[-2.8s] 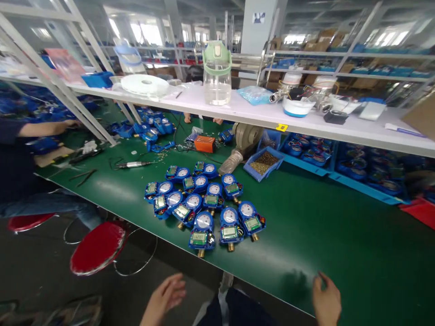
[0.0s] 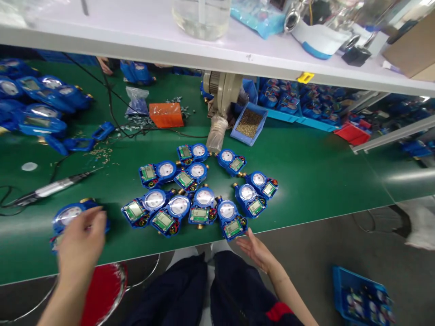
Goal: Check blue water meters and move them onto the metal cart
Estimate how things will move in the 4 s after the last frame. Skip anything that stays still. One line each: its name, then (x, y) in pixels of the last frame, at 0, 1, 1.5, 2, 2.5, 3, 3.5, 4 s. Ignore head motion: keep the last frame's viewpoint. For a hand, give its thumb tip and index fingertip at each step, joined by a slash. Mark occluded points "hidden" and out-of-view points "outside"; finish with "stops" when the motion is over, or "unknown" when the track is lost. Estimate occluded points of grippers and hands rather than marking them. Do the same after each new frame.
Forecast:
blue water meter: (203, 206) (202, 220) (202, 214) (201, 208) stops
blue water meter: (231, 220) (222, 200) (221, 184) (222, 183) (224, 181) (221, 179) stops
left hand: (132, 213)/(129, 207) (214, 212)/(210, 198) (214, 205)/(207, 193) (216, 201)/(209, 188) (228, 194)/(228, 176) (226, 190)/(223, 173) (228, 194)/(226, 179) (223, 235)/(220, 222)
right hand: (249, 229)/(242, 232) (242, 205)/(228, 210) (238, 189)/(226, 193) (237, 194)/(228, 196) (257, 226)/(267, 217) (251, 214)/(265, 202) (252, 214)/(265, 201) (275, 209)/(287, 199)

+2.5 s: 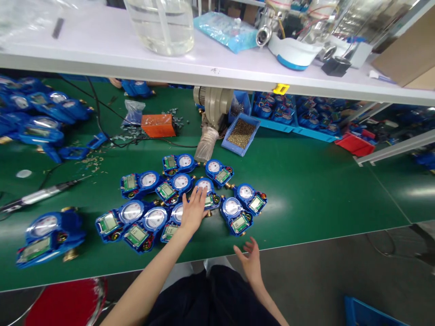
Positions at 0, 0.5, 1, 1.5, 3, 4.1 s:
blue water meter: (50, 237) (50, 237) (50, 237) (50, 237) (50, 237) (46, 256)
left hand: (206, 208)/(206, 188) (205, 203)/(201, 185) (204, 208)/(202, 192) (192, 256)/(191, 240) (66, 280)/(72, 263) outside/(16, 261)
right hand: (236, 246)/(250, 235) (231, 231)/(250, 217) (232, 231)/(249, 217) (257, 226)/(272, 215) unknown

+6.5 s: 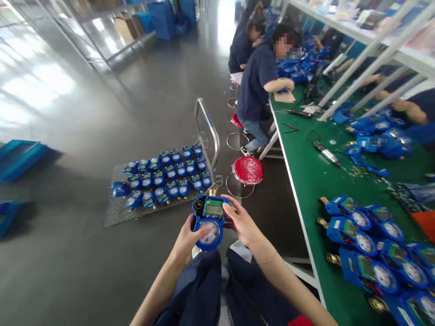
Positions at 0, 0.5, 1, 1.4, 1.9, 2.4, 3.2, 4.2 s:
blue water meter: (210, 221) (81, 257) (34, 207) outside outside (50, 199) (117, 167) (117, 167)
left hand: (211, 225)/(206, 213) (75, 260)/(90, 246) (23, 206)/(41, 206) unknown
right hand: (226, 204)/(223, 197) (88, 230)/(101, 220) (38, 185)/(53, 184) outside/(18, 172) outside (74, 188)/(84, 188) (115, 183)/(122, 182) (115, 181)/(121, 181)

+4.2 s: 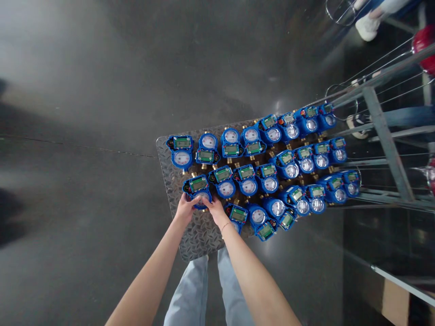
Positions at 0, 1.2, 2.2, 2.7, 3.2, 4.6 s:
blue water meter: (198, 190) (191, 201) (199, 194) (200, 194) (205, 197) (221, 206)
blue water meter: (236, 217) (236, 217) (236, 217) (236, 217) (236, 217) (243, 228)
left hand: (200, 197)/(195, 191) (193, 209)/(184, 203) (202, 196)/(197, 190) (201, 197)/(194, 191) (201, 197)/(194, 191) (257, 247)/(249, 236)

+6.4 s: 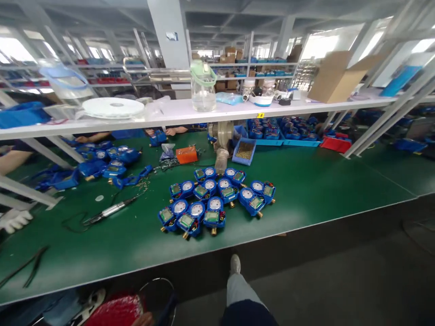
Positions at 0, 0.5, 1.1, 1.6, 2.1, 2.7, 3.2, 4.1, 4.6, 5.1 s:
blue water meter: (214, 213) (214, 213) (214, 213) (214, 213) (214, 213) (235, 228) (240, 231) (203, 225) (120, 255) (131, 231)
blue water meter: (192, 217) (192, 217) (192, 217) (192, 217) (192, 217) (193, 215) (203, 217) (217, 210) stops

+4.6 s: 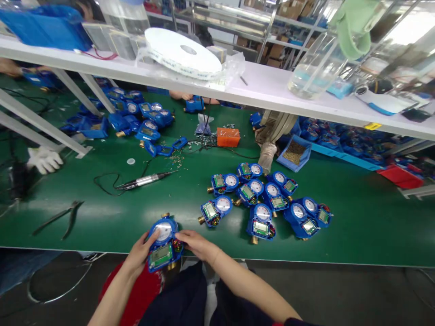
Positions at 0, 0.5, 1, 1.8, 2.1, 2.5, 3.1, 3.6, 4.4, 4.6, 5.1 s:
blue water meter: (163, 244) (172, 217) (171, 221) (171, 228) stops
left hand: (161, 231)/(159, 228) (164, 216)/(159, 219) (169, 224)/(160, 217) (168, 231)/(162, 228) (166, 231)/(160, 225) (160, 218)/(164, 212) (162, 212)/(166, 214) (162, 212)/(166, 216) (157, 217)/(165, 211) (155, 219)/(156, 209) (163, 231)/(162, 228)
right hand: (178, 235)/(176, 237) (176, 230)/(181, 219) (176, 223)/(181, 209) (174, 215)/(174, 210) stops

